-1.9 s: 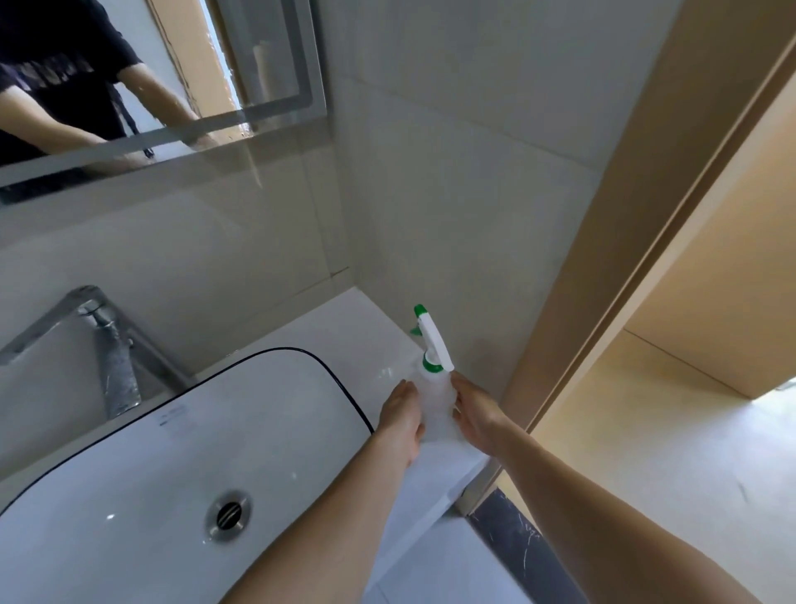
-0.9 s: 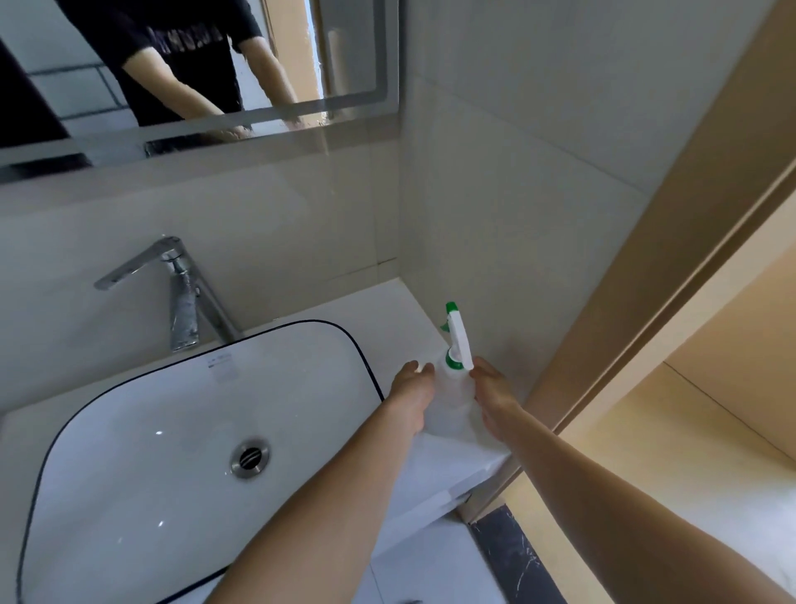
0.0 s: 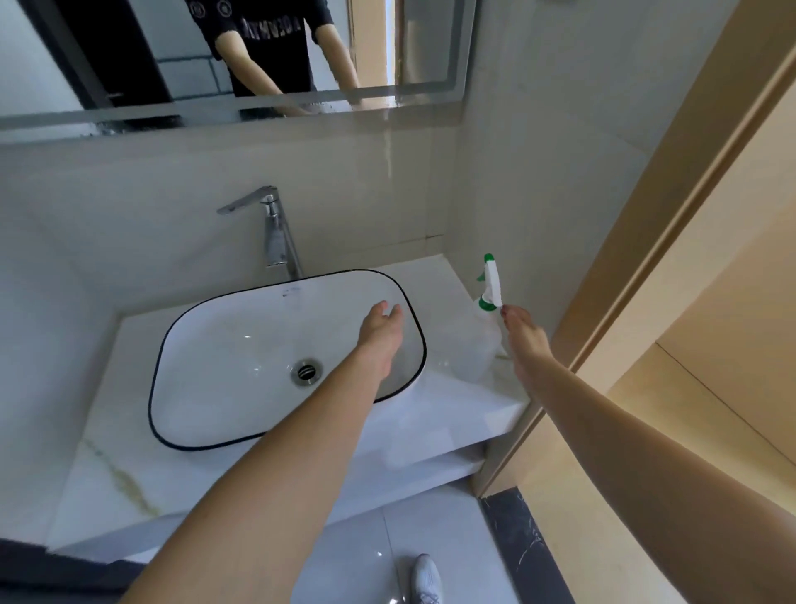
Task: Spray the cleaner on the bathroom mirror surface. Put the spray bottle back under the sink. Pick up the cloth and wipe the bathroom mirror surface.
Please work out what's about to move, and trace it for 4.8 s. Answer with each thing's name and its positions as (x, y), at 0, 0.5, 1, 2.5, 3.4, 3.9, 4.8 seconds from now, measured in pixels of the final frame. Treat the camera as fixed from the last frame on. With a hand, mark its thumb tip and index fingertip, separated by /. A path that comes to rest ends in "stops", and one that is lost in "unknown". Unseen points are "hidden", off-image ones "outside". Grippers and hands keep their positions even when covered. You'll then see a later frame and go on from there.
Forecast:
folded brown cloth: hidden (245, 563) (245, 563) (300, 507) (308, 537) (294, 602) outside
left hand: (395, 306)/(385, 302) (298, 349)/(292, 342) (100, 454)/(101, 450) (286, 496)/(272, 481) (287, 562)/(288, 537) (243, 585)/(254, 574) outside
right hand: (509, 314)/(501, 309) (448, 350)/(438, 342) (234, 390)/(225, 383) (310, 503)/(302, 478) (322, 518)/(319, 517) (288, 536)/(287, 538) outside

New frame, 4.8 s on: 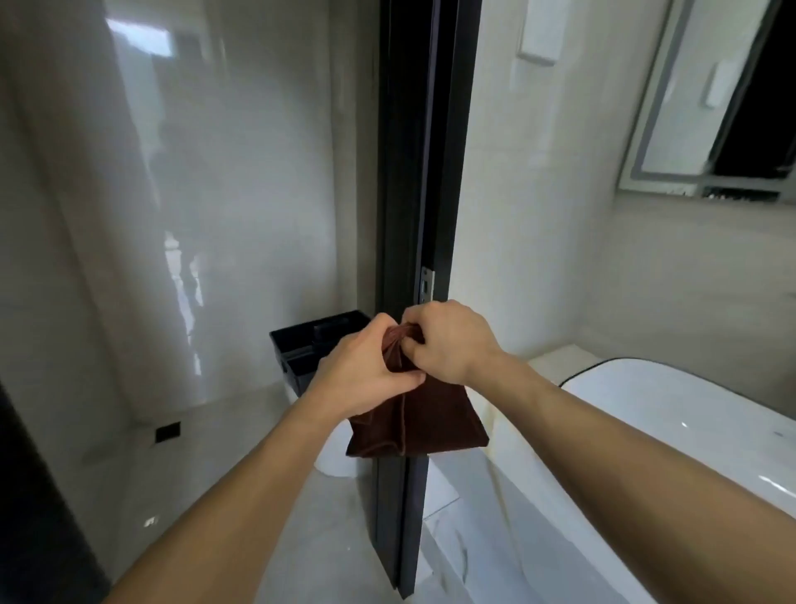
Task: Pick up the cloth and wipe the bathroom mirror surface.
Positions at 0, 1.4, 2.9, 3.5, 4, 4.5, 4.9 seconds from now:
folded brown cloth: (415, 405) outside outside outside outside outside outside
left hand: (426, 377)/(406, 345) outside outside outside outside outside outside
right hand: (403, 337)/(406, 339) outside outside outside outside outside outside

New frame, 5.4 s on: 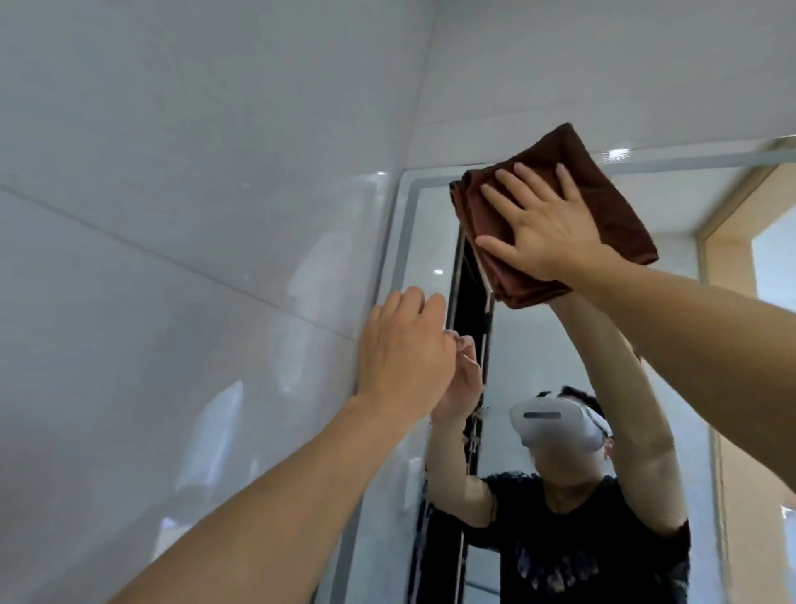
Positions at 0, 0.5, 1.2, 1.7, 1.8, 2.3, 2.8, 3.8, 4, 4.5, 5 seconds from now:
folded brown cloth: (549, 218) (451, 221) (515, 320) (413, 571) outside (441, 546) outside outside (619, 517) outside outside
left hand: (437, 329)/(434, 332) (388, 337)/(393, 343) (319, 474)/(334, 483) outside outside/(325, 599) outside outside (427, 565)/(440, 554) (409, 507)/(417, 488) (473, 562)/(474, 534) (550, 515)/(548, 523)
right hand: (480, 234)/(490, 188) (389, 235)/(407, 195) (446, 339)/(462, 285) outside/(347, 518) outside/(356, 554) (368, 568)/(383, 485) outside outside (550, 544)/(532, 467) outside outside/(775, 563)

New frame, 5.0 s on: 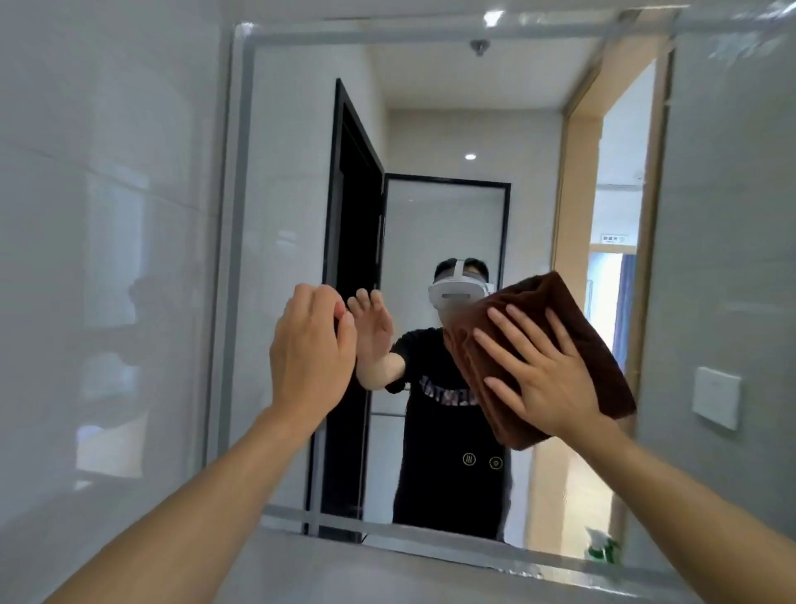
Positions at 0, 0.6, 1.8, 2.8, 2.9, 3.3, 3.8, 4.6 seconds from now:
folded brown cloth: (540, 360) (597, 308) (545, 65) (771, 107) (701, 119) (781, 123) (632, 243) (709, 314)
left hand: (340, 311)/(338, 317) (404, 289)/(405, 291) (461, 94)/(455, 92) (565, 144)/(563, 139) (568, 133)/(565, 128) (624, 132)/(615, 123) (538, 181)/(526, 174) (506, 252)/(490, 249)
right hand: (491, 375)/(483, 326) (548, 307)/(551, 259) (494, 61)/(503, 11) (722, 87)/(749, 39) (648, 115)/(659, 63) (729, 116)/(751, 62) (583, 236)/(601, 184) (661, 298)/(693, 253)

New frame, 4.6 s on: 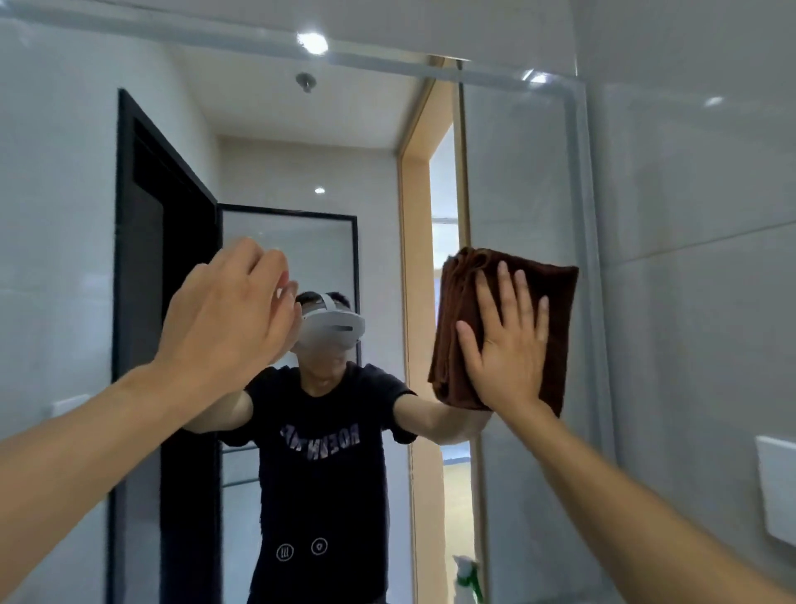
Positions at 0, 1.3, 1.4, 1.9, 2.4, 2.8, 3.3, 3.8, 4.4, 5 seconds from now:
folded brown cloth: (502, 333) (419, 501) (445, 490) (577, 531) outside outside (468, 576) (536, 539) (286, 417) (569, 348)
left hand: (288, 288)/(273, 284) (330, 413)/(325, 387) (351, 424)/(346, 400) (424, 491)/(415, 471) (270, 572)/(271, 548) (142, 589)/(141, 562) (306, 491)/(303, 470) (279, 482)/(271, 465) (91, 404)/(83, 402) (305, 305)/(299, 279)
right hand: (464, 321)/(483, 275) (374, 509)/(380, 450) (406, 499)/(407, 443) (555, 514)/(583, 480) (440, 588)/(480, 574) outside/(258, 591) (428, 558)/(449, 510) (508, 512)/(541, 484) (229, 423)/(235, 363) (540, 329)/(563, 297)

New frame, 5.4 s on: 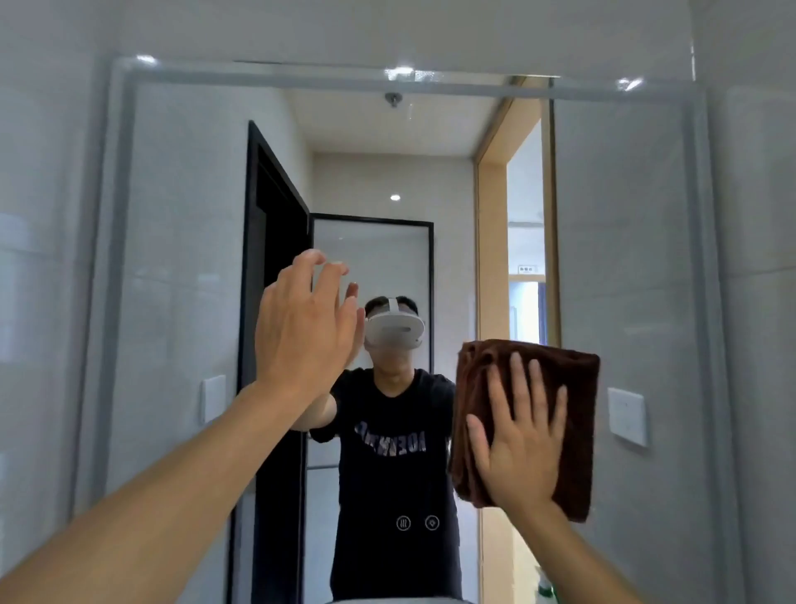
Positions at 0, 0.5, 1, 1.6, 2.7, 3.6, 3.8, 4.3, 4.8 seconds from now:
folded brown cloth: (525, 427) (471, 246) (545, 245) (347, 206) (464, 153) (513, 166) (413, 156) (163, 131) (354, 150)
left hand: (345, 298)/(338, 274) (306, 267)/(298, 243) (400, 239)/(397, 213) (298, 216)/(309, 187) (512, 140)/(512, 94) (558, 161)/(565, 114) (460, 144)/(463, 103) (197, 103)/(172, 61) (395, 120)/(365, 80)
right hand: (476, 412)/(499, 366) (424, 248)/(423, 204) (495, 235)/(507, 191) (353, 192)/(333, 129) (534, 152)/(520, 160) (566, 156)/(548, 154) (469, 149)/(459, 140) (332, 169)/(323, 149) (521, 189)/(517, 160)

